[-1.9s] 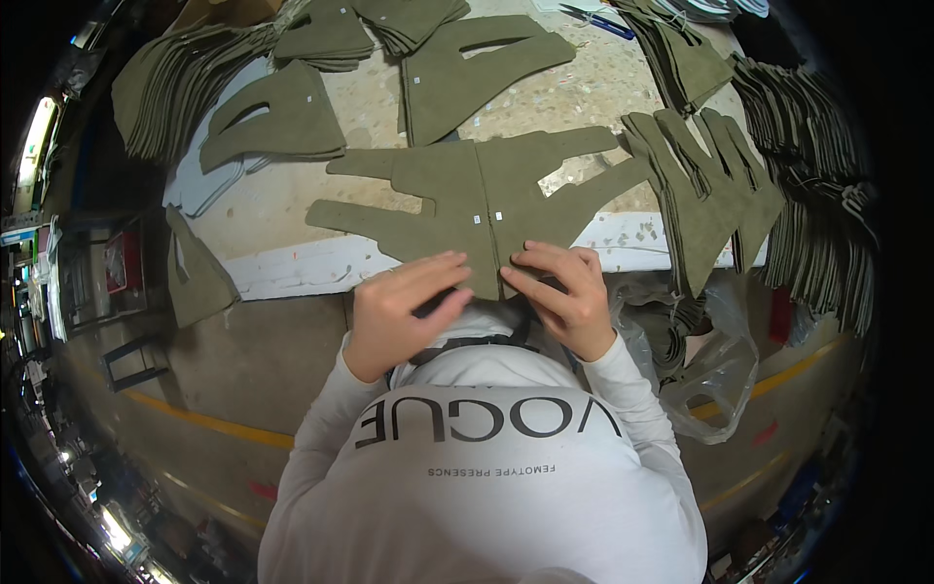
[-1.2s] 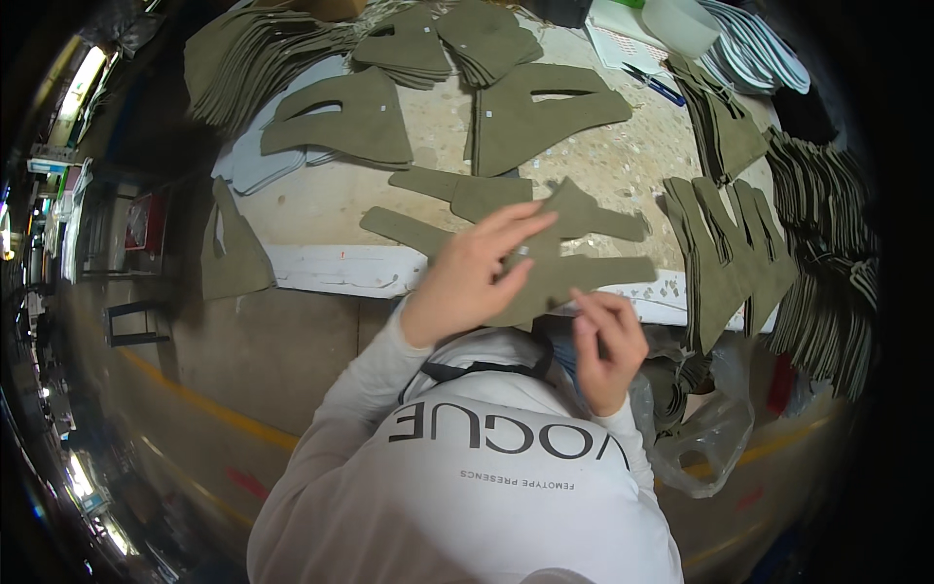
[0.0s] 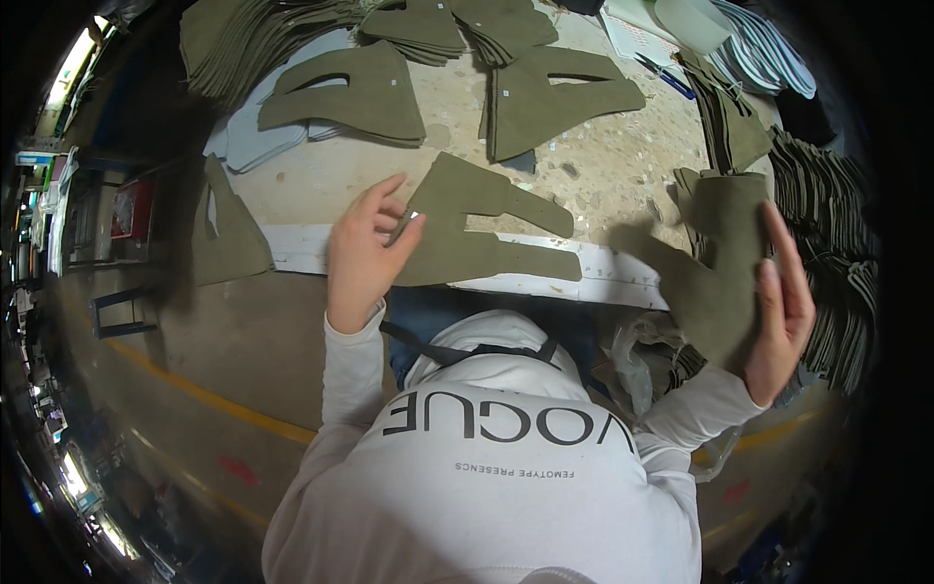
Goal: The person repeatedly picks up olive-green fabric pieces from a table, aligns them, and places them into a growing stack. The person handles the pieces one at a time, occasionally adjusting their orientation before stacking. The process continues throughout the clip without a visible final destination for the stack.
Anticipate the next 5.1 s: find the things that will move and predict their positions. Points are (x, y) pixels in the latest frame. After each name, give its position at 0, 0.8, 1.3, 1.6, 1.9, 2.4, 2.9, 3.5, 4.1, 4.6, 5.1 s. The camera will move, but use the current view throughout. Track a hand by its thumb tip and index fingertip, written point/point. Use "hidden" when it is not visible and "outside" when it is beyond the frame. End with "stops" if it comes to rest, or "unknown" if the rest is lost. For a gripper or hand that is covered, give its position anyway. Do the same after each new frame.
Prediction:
olive-green forked fabric pieces, layered pair: (454, 226) (442, 231) (360, 234) (566, 267) (474, 215) (464, 233) (457, 240) (450, 268) (186, 172) (215, 234) (162, 170)
olive-green forked fabric pieces, layered pair: (719, 270) (579, 239) (594, 232) (627, 286) (595, 239) (672, 243) (556, 205) (474, 232) (183, 168) (211, 232) (158, 170)
left hand: (416, 222)/(410, 191) (402, 213)/(414, 188) (321, 240)/(336, 161) (492, 284)/(560, 207) (442, 225)/(461, 168) (427, 247)/(440, 193) (435, 247)/(442, 195) (451, 246)/(446, 186) (159, 173)/(133, 136) (230, 258)/(200, 269) (113, 172)/(106, 168)
right hand: (765, 262)/(768, 212) (602, 227)/(592, 187) (631, 242)/(630, 219) (631, 248)/(628, 225) (629, 250)/(629, 220) (705, 243)/(700, 199) (500, 248)/(496, 194) (503, 212)/(486, 173) (560, 176)/(548, 149) (563, 181)/(548, 159) (557, 183)/(543, 163)

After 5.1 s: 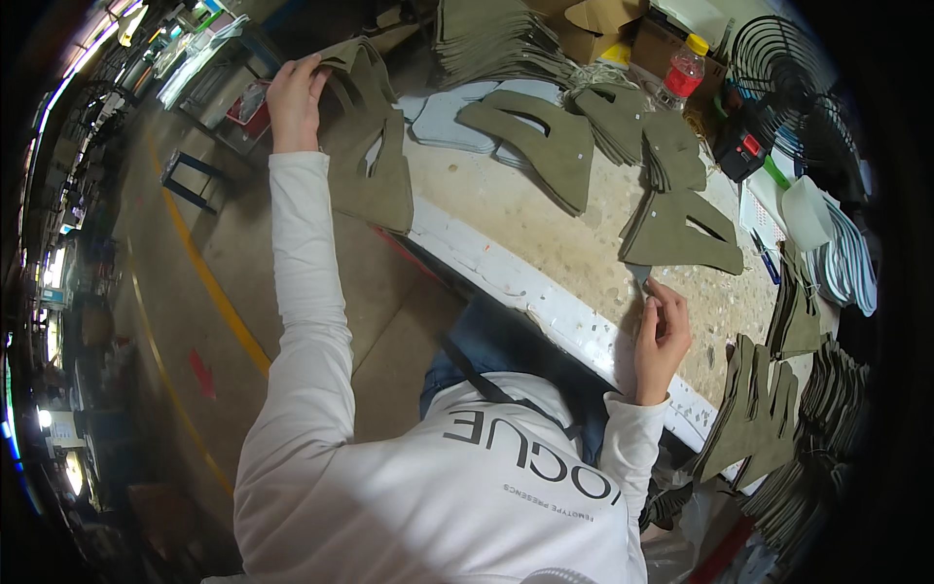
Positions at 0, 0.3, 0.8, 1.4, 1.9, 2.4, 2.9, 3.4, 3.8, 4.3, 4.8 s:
olive-green forked fabric pieces, layered pair: (355, 91) (367, 160) hidden hidden hidden hidden hidden hidden hidden hidden hidden
olive-green forked fabric pieces, layered pair: (355, 88) (367, 155) (378, 180) stops
large olive-green forked fabric piece: (549, 145) (549, 145) (549, 145) (559, 139) (586, 248) (596, 316) stops
large olive-green forked fabric piece: (674, 231) (674, 231) (674, 231) (676, 218) (777, 267) (724, 303) (666, 340) (672, 354) stops
small olive-green notched fabric piece: (673, 149) (673, 149) (673, 149) (673, 149) (673, 149) (673, 149) (673, 149) (673, 149) (673, 149) (678, 152) (673, 263)
left hand: (316, 57)/(306, 50) (352, 177)/(316, 167) (358, 207)/(327, 180) (561, 183)/(564, 172) (576, 299)/(585, 292) (566, 295)/(585, 278) (559, 381)/(586, 362) (561, 356)/(585, 337) (617, 117)/(615, 112) (664, 174)/(654, 162) (673, 217)/(678, 213)
right hand: (652, 301)/(651, 280) (652, 307)/(650, 288) (669, 306)/(666, 288) (649, 258)/(654, 244) (812, 266)/(809, 261) (708, 354)/(714, 345) (617, 406)/(624, 390) (662, 394)/(672, 380) (645, 337)/(667, 305) (656, 337)/(668, 316) (688, 313)/(714, 289)

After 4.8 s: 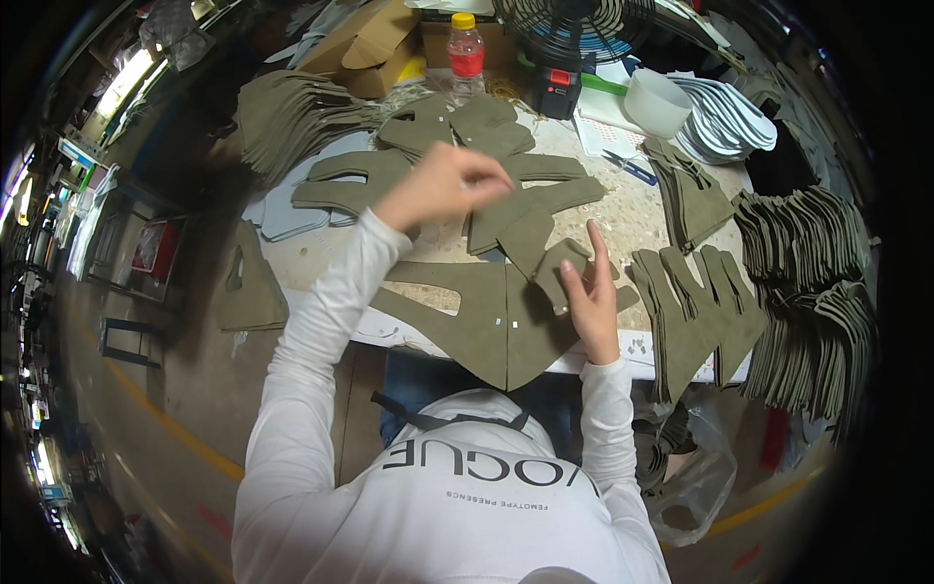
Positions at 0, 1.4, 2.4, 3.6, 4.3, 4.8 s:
large olive-green forked fabric piece: (476, 314) (476, 314) (476, 314) (476, 314) (467, 337) (629, 333)
large olive-green forked fabric piece: (534, 321) (534, 321) (534, 321) (531, 321) (380, 313) (412, 320)
small olive-green notched fabric piece: (522, 231) (598, 259) (536, 301) (544, 293) (390, 287) (431, 301)
small olive-green notched fabric piece: (419, 124) (428, 207) (477, 286) (477, 286) (467, 288) (617, 289)
left hand: (500, 191)/(505, 184) (404, 246)/(410, 229) (479, 384)/(498, 375) (513, 334)/(529, 291) (358, 312)/(363, 276) (396, 319)/(404, 279)
right hand: (566, 265)/(584, 228) (625, 308)/(638, 275) (538, 384)/(551, 340) (556, 379)/(561, 348) (494, 331)/(499, 280) (666, 317)/(670, 256)

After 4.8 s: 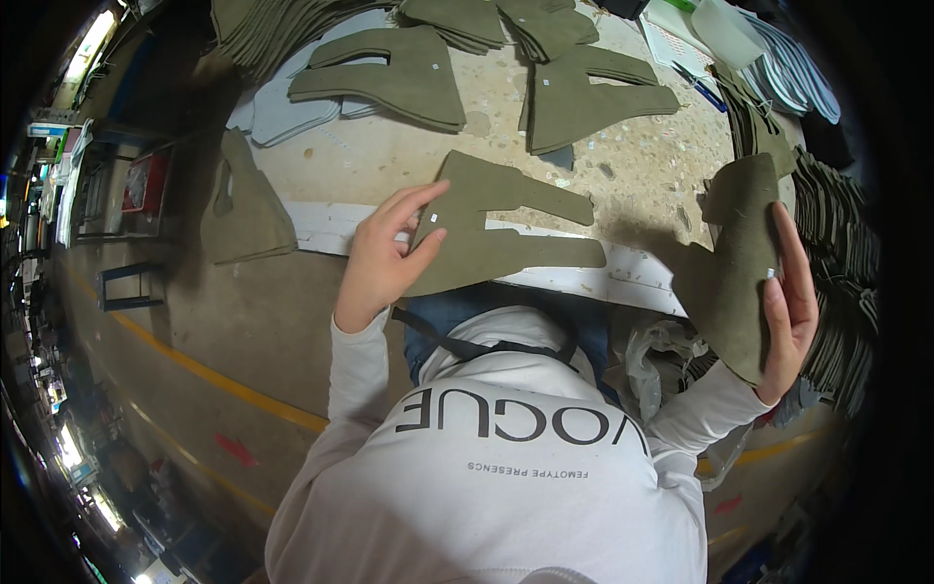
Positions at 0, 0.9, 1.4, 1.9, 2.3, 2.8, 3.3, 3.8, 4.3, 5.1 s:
large olive-green forked fabric piece: (722, 285) (569, 247) (762, 281) (528, 206) (514, 203) (309, 154) (239, 208) stops
large olive-green forked fabric piece: (470, 241) (462, 233) (478, 232) (447, 252) (438, 265) (284, 181) (237, 216) hidden hidden hidden
small olive-green notched fabric piece: (737, 241) (578, 222) (770, 253) hidden hidden hidden hidden hidden hidden hidden
large olive-green forked fabric piece: (404, 76) (404, 76) (404, 76) (404, 76) (404, 76) (404, 76) (404, 76) (404, 76) (405, 63) (524, 221)
large olive-green forked fabric piece: (575, 98) (575, 98) (575, 98) (575, 98) (575, 98) (575, 98) (575, 98) (575, 98) (576, 79) (761, 64)
left hand: (431, 231)/(441, 181) (429, 223)/(436, 179) (434, 236)/(443, 194) (434, 237)/(440, 193) (428, 227)/(420, 175) (289, 178)/(269, 104) (237, 231)/(205, 240) (253, 213)/(220, 199) (434, 118)/(437, 103) (540, 302)/(544, 292)
right hand: (761, 278)/(766, 208) (606, 240)/(603, 196) (785, 257)/(790, 206) (475, 247)/(470, 191) (461, 229)/(451, 176) (586, 165)/(577, 139) (595, 173)/(584, 150) (625, 146)/(618, 116) (554, 147)/(553, 121) (806, 56)/(803, 53)

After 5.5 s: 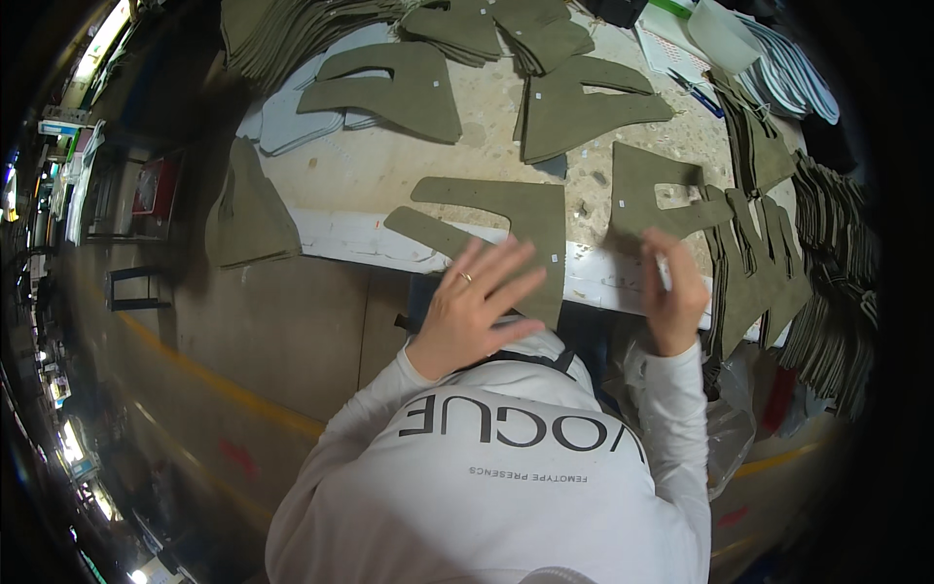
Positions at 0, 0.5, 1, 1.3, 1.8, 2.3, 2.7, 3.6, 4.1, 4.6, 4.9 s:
large olive-green forked fabric piece: (644, 197) (606, 230) (615, 232) (615, 285) stops
small olive-green notched fabric piece: (543, 32) (543, 32) (543, 32) (543, 32) (542, 25) (614, 201) (613, 200) (608, 226) (591, 224) stops
small olive-green notched fabric piece: (455, 26) (455, 26) (455, 26) (455, 26) (455, 26) (455, 26) (446, 12) (506, 167) (531, 212) stops
left hand: (531, 317)/(539, 276) (529, 278)/(537, 220) (541, 292)/(551, 238) (488, 92)/(483, 69) (553, 68)/(544, 50) (580, 143)/(571, 135) (492, 43)/(488, 37) (520, 239)/(531, 226) (520, 319)/(542, 301) (524, 320)/(540, 309) (518, 273)/(529, 261)
right hand: (660, 243)/(659, 233) (590, 309)/(591, 295) (580, 318)/(589, 295) (564, 260)/(566, 224) (568, 250)/(569, 219) (643, 208)/(678, 169) (634, 223)/(661, 182) (617, 276)/(632, 237) (595, 301)/(619, 255) (589, 306)/(611, 262) (585, 314)/(586, 273)

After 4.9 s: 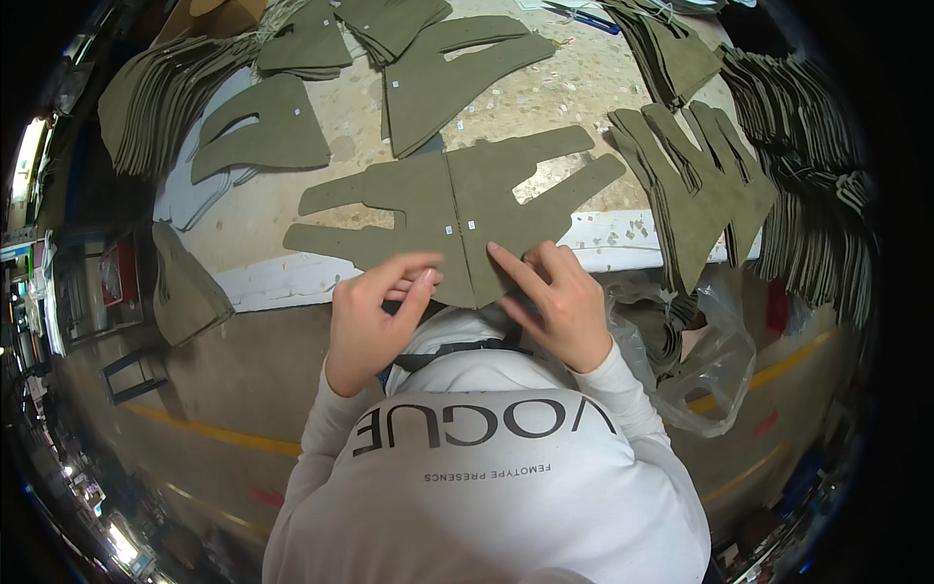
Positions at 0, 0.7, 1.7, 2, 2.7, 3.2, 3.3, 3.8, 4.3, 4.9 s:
large olive-green forked fabric piece: (404, 245) (404, 245) (558, 265) (464, 253) (532, 225) (550, 240) (553, 232) (535, 227) (621, 192) (410, 224)
large olive-green forked fabric piece: (508, 226) (325, 257) (380, 255) (370, 250) (335, 274) (431, 261) (437, 237) (404, 234) (403, 236) (369, 244)
small olive-green notched fabric piece: (490, 197) (325, 219) (374, 219) (360, 193) (333, 234) (453, 181) (459, 150) hidden hidden hidden
small olive-green notched fabric piece: (419, 207) (419, 207) (586, 216) (501, 209) (544, 199) (548, 215) (541, 196) (533, 201) (627, 171) hidden
left hand: (424, 272)/(434, 255) (297, 248)/(304, 204) (322, 259)/(326, 245) (316, 265)/(323, 253) (293, 279)/(289, 233) (333, 278)/(346, 163) (352, 261)/(353, 165) (367, 264)/(358, 213) (367, 265)/(363, 221) (368, 263)/(339, 203)
right hand: (515, 288)/(499, 249) (486, 283)/(485, 250) (672, 246)/(632, 149) (567, 221)/(544, 150) (581, 207)/(568, 168) (576, 227)/(575, 191) (578, 229)/(576, 192) (574, 207)/(556, 167) (657, 182)/(623, 110) (382, 266)/(359, 231)

